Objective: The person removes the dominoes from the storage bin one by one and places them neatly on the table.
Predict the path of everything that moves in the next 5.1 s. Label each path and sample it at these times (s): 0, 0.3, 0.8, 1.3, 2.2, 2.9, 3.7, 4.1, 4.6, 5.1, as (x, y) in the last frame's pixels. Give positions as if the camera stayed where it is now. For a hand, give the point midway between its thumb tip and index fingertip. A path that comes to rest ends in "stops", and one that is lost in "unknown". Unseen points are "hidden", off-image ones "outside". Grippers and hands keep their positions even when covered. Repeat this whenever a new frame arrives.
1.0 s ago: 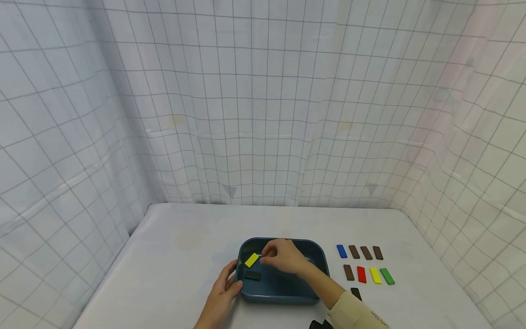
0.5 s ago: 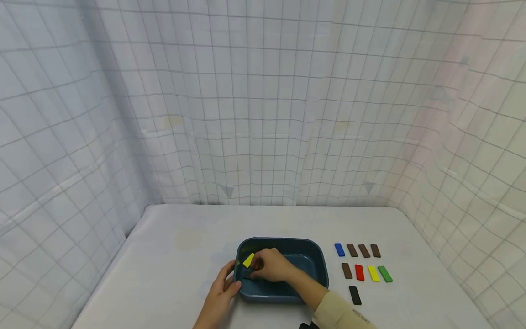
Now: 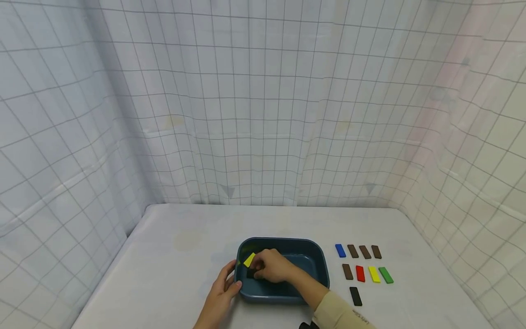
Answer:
black domino: (251, 272) (252, 269) (260, 253) (282, 252) (321, 253) (351, 270) (364, 285) (368, 293) stops
right hand: (244, 273) (245, 269) (252, 257) (272, 255) (308, 255) (341, 269) (353, 283) (358, 291) (360, 294) (360, 289)

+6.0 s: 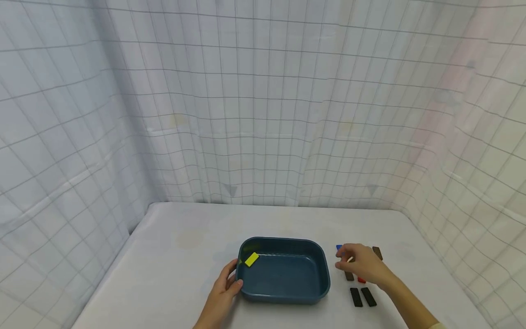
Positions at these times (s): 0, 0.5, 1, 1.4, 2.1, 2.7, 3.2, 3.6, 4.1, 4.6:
yellow domino: (251, 260) (251, 260) (251, 260) (251, 260) (252, 263) (253, 260) (267, 259) (281, 256) (302, 253) (331, 258)
right hand: (328, 262) (294, 254) (267, 255) (248, 257) (243, 260) (245, 261) (257, 260) (272, 257) (291, 252) (320, 257)

